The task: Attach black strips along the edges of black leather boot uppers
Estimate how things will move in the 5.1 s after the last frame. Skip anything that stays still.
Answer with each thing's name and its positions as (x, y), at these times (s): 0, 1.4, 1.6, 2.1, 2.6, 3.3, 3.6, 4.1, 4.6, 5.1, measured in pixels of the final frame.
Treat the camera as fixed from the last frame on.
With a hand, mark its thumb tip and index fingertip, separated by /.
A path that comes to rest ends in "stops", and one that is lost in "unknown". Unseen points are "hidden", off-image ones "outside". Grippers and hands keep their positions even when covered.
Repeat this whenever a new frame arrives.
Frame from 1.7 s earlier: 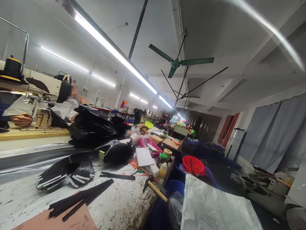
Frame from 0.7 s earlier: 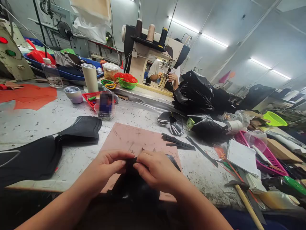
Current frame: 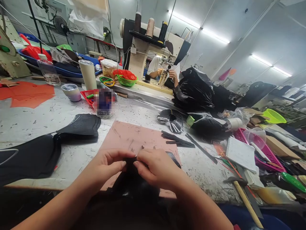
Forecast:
black leather boot upper: (135, 185) (136, 186) (136, 184) (137, 183) (137, 183) (138, 181) (138, 182) (140, 181) stops
black edging strip: (132, 159) (134, 161) (136, 160) (136, 159) (136, 156) (137, 157) (136, 159) (140, 159) (143, 154) (144, 154)
left hand: (128, 164)/(133, 156) (134, 165)/(134, 159) (132, 164)/(131, 159) (133, 163)/(131, 161) (132, 162)/(130, 162) (132, 162)/(132, 164) (131, 165)/(136, 165) (138, 162)/(135, 165) (141, 157)/(136, 160) (144, 160)/(138, 162)
right hand: (136, 165)/(139, 168) (136, 167)/(141, 172) (139, 166)/(145, 170) (140, 166)/(145, 168) (140, 162)/(145, 164) (142, 163)/(144, 164) (141, 163)/(142, 165) (144, 158)/(147, 164) (147, 155)/(155, 164) (146, 156)/(151, 164)

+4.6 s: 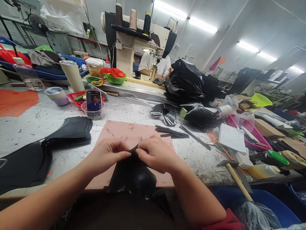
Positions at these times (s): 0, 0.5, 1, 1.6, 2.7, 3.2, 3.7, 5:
black edging strip: (133, 150) (135, 150) (137, 147) (137, 148) (139, 147) (139, 145) (138, 145) hidden
left hand: (131, 153)/(128, 157) (134, 155)/(130, 158) (134, 155)/(133, 157) (135, 151)/(137, 153) (140, 150)/(136, 153) (139, 149)/(137, 151) (139, 149)/(140, 152) unknown
right hand: (138, 150)/(147, 158) (137, 151)/(142, 159) (137, 152)/(141, 157) (142, 149)/(146, 154) (142, 152)/(146, 153) (141, 151)/(145, 152) (139, 149)/(144, 151) unknown

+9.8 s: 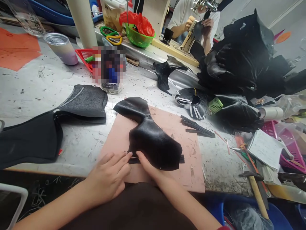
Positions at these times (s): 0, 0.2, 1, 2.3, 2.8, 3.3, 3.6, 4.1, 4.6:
black leather boot upper: (149, 135) (150, 134) (152, 135) (149, 128) (148, 131) (149, 135) (151, 135) (149, 135) (147, 134)
black edging strip: (135, 161) (138, 161) (147, 160) (155, 158) (140, 151) (141, 157) (142, 157) (140, 156) (138, 156)
left hand: (119, 172)/(126, 172) (129, 171)/(130, 169) (144, 171)/(141, 156) (144, 161)/(152, 156) (149, 170)/(146, 169) (154, 161)/(146, 160) (156, 160)/(146, 155) (157, 158)/(150, 154) (159, 162)/(152, 158)
right hand: (138, 154)/(137, 150) (145, 153)/(146, 147) (152, 158)/(153, 152) (157, 151)/(157, 147) (163, 152)/(161, 153) (158, 164)/(156, 156) (160, 162)/(157, 155) (164, 162)/(161, 161) (163, 163)/(160, 159)

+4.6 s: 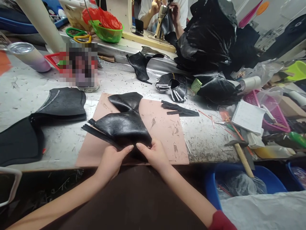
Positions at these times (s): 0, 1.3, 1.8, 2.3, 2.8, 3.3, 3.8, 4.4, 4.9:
black leather boot upper: (123, 123) (124, 124) (133, 120) (137, 121) (137, 123) (137, 123) (137, 123) (135, 123) (129, 134)
black edging strip: (115, 143) (115, 142) (129, 144) (140, 143) (138, 150) (138, 150) (141, 151) (140, 149) (179, 142)
white marking pen: (212, 122) (212, 122) (212, 122) (212, 122) (161, 151) (160, 152) (188, 152) (229, 137) (229, 137)
left hand: (135, 144)/(133, 144) (139, 149)/(136, 151) (145, 151)/(142, 150) (137, 162)/(145, 165) (134, 164)/(142, 158) (135, 165)/(143, 159) (134, 163)/(143, 161) (133, 157)/(127, 157) (116, 157)/(111, 155)
right hand: (138, 144)/(137, 142) (139, 144)/(140, 150) (156, 140)/(152, 134) (193, 141)/(194, 139) (156, 150)/(153, 152) (155, 151)/(152, 153) (182, 147)/(177, 149) (149, 155)/(145, 142) (205, 128)/(205, 132)

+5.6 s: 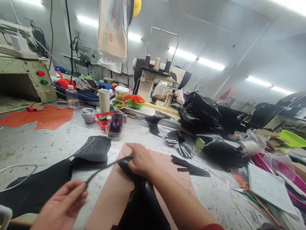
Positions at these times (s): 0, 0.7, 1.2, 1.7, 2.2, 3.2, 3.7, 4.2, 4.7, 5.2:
black leather boot upper: (141, 195) (147, 213) outside outside outside outside outside outside outside (170, 229)
black edging strip: (106, 166) (134, 181) (160, 195) (162, 197) (165, 201) (164, 206) (167, 205) (172, 204) (176, 204) (181, 199)

